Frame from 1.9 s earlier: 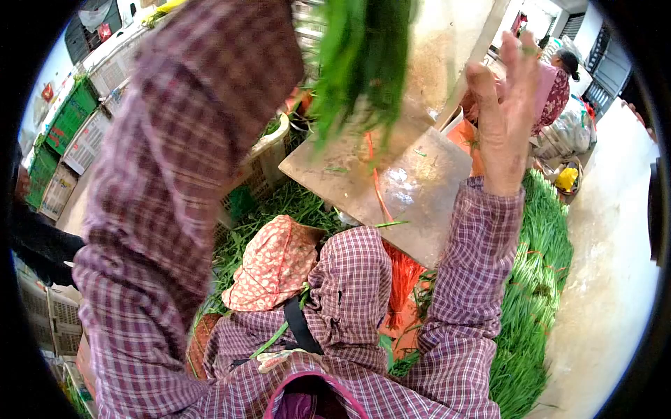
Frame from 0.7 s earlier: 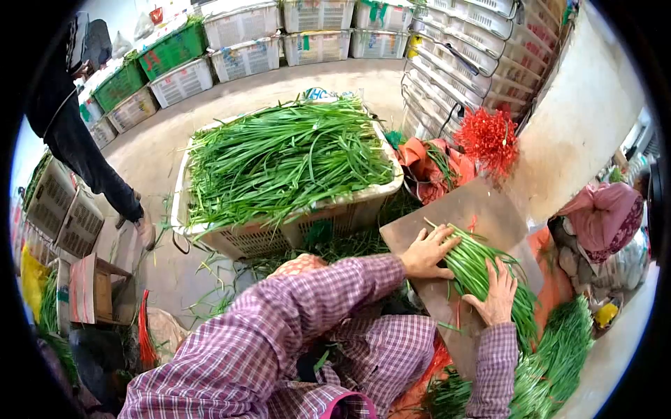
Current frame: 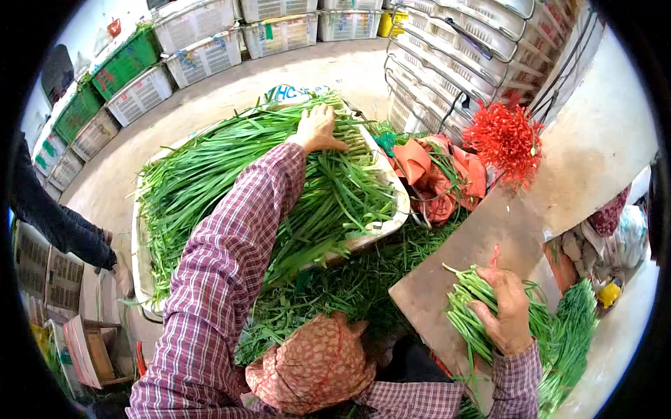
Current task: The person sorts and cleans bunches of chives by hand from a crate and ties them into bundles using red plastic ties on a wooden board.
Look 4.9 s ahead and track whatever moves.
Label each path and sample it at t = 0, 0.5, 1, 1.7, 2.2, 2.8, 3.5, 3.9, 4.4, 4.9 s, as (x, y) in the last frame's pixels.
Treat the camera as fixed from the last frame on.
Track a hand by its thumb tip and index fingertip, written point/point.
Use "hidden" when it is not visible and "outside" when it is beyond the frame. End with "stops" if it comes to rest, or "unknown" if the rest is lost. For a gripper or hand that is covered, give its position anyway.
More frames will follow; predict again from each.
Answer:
bunch of chives: (498, 312) (518, 315) stops
bunch of chives: hidden (291, 138) (289, 132) (247, 161) (254, 175) (257, 179) (247, 185) hidden hidden outside
left hand: (345, 147)/(330, 107) (341, 155)/(327, 119) (333, 135)/(321, 117) (279, 170)/(272, 123) (253, 108)/(252, 83) (282, 124)/(292, 132) (263, 132)/(279, 127) (162, 161)/(173, 165) unknown
right hand: (473, 304)/(485, 272) (442, 295)/(444, 271) (420, 251)/(423, 223) (263, 145)/(321, 100) (289, 161)/(306, 138) (282, 169)/(303, 142) (246, 144)/(266, 110) unknown

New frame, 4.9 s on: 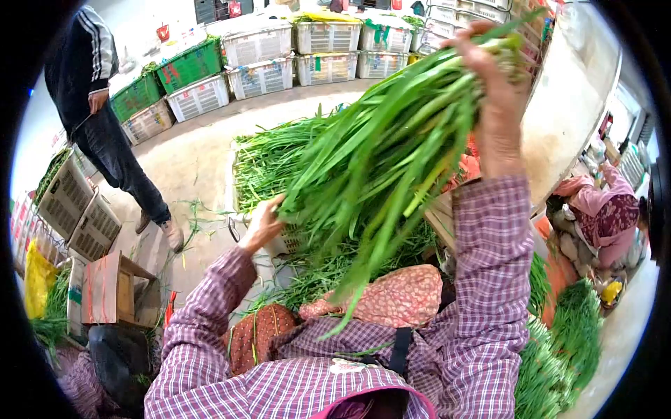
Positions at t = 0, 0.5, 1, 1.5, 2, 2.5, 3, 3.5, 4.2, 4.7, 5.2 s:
bunch of chives: (393, 147) (346, 186) (324, 220) (322, 230) (316, 227) (306, 214) (303, 216) (297, 220) (302, 226) (294, 231) (294, 238)
left hand: (290, 219)/(290, 192) (229, 139)/(268, 107) (293, 246)/(316, 244) (306, 238)/(326, 245) (321, 256)/(327, 247) (310, 255)/(314, 237) (295, 265)/(303, 249) (287, 266)/(296, 255) (283, 276)/(293, 257) (275, 285)/(281, 263) (271, 289)/(280, 264)
right hand: (462, 45)/(460, 28) (371, 95)/(362, 79) (332, 131)/(329, 132) (318, 259)/(341, 233) (304, 274)/(331, 257) (333, 196)/(350, 191) (380, 163)/(378, 159) (329, 218)/(355, 182) (395, 191)/(392, 187) (337, 207)/(354, 174) (379, 185)/(380, 182)

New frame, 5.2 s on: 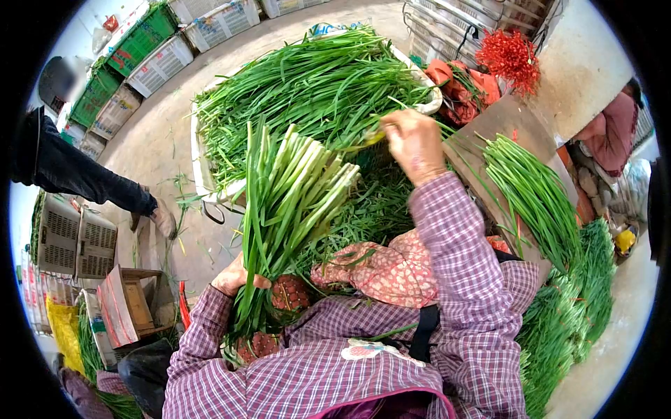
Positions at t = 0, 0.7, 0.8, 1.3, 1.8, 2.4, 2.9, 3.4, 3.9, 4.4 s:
bunch of chives: (281, 213) (269, 209) (271, 209) (269, 206) (257, 216) (257, 202) (277, 222) (289, 227) (278, 227) (283, 231)
left hand: (266, 287)/(272, 248) (270, 278)/(286, 254) (271, 278)/(287, 255) (269, 272)/(285, 251) (255, 280)/(272, 262) (252, 270)/(269, 249) (268, 291)/(304, 259) (277, 307)/(313, 289) (285, 298)/(302, 280) (284, 298)/(298, 281)
right hand: (383, 127)/(384, 123) (312, 197)/(327, 176) (309, 197)/(326, 181) (324, 171)/(334, 166) (414, 136)/(421, 127) (331, 194)/(332, 188) (351, 185)/(351, 177) (375, 162)/(374, 154) (406, 161)/(410, 141) (410, 105)/(410, 107)

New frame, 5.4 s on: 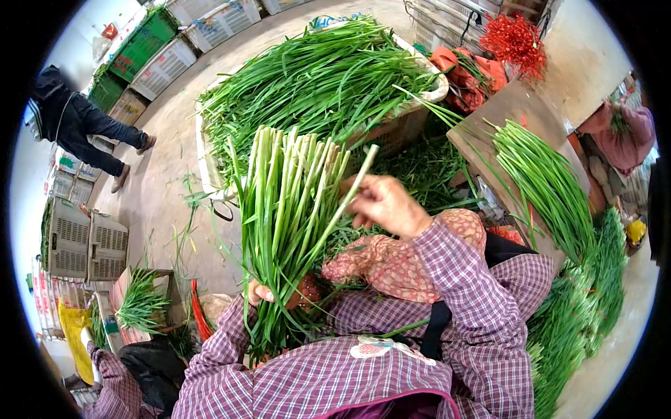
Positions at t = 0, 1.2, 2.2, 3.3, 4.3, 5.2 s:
bunch of chives: (285, 220) (289, 226) (304, 231) (311, 236) (279, 203) (262, 202)
left hand: (294, 294)/(306, 278) (286, 297)/(295, 283) (295, 302)/(298, 270) (294, 294)/(300, 261) (254, 246)/(248, 208) (232, 228)/(230, 191)
right hand: (350, 203)/(341, 182) (360, 160)/(366, 161) (377, 155)/(381, 149) (339, 177)/(348, 164) (500, 98)/(490, 99) (426, 150)/(434, 147)

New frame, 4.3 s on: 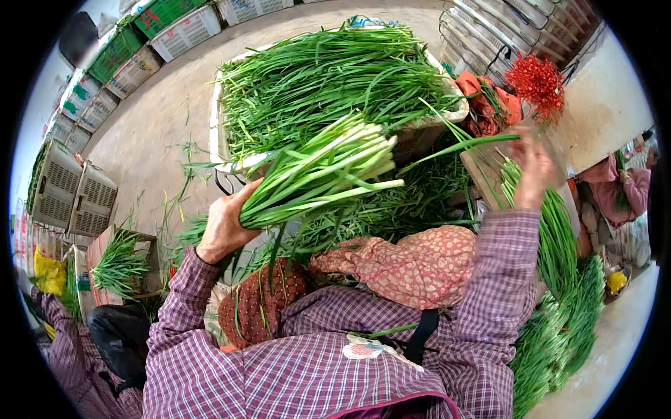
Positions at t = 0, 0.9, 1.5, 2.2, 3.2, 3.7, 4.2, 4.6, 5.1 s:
bunch of chives: (294, 186) (276, 182) (275, 188) (274, 191) (279, 201) (289, 201) (298, 201) (293, 198) (290, 194)
left hand: (259, 224)/(261, 185) (239, 203)/(248, 163) (230, 200)/(252, 166) (228, 202)/(254, 171) (233, 208)/(268, 185) (244, 211)/(269, 183) (247, 207)/(276, 181) (242, 205)/(267, 178) (240, 204)/(262, 176)
right hand: (521, 133)/(510, 132) (444, 165)/(451, 163) (416, 159)/(425, 160) (436, 164)/(445, 162) (393, 140)/(398, 137) (416, 172)/(422, 172) (411, 183)/(417, 184) (400, 182)/(403, 181) (416, 177)/(420, 178)

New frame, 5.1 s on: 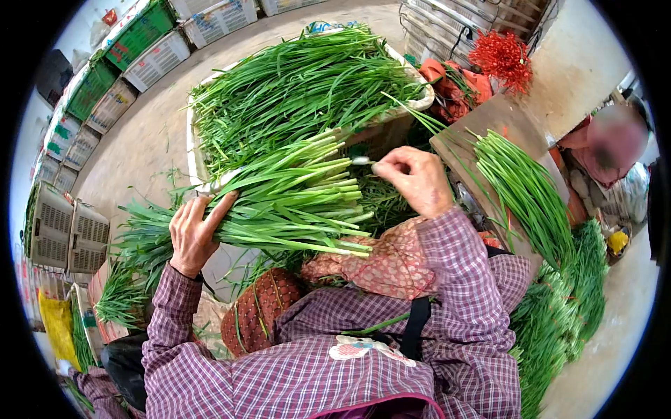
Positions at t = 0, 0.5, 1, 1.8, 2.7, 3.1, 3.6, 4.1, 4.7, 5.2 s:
bunch of chives: (262, 203) (266, 204) (264, 203) (255, 195) (247, 197) (252, 198) (254, 199) (254, 200) (257, 200) (230, 188)
left hand: (218, 219)/(232, 190) (226, 219)/(238, 190) (227, 217)/(240, 187) (217, 211)/(230, 178) (202, 215)/(214, 182) (208, 215)/(221, 185) (207, 217)/(220, 186) (211, 217)/(224, 186) (217, 219)/(225, 185) (235, 248)/(232, 224)
right hand: (378, 168)/(384, 169) (348, 177)/(349, 169) (338, 172)/(344, 169) (343, 228)/(349, 221) (402, 178)/(407, 174) (327, 187)/(333, 186) (334, 189)/(340, 180) (321, 198)/(332, 186) (358, 160)/(364, 158) (415, 183)/(419, 172)

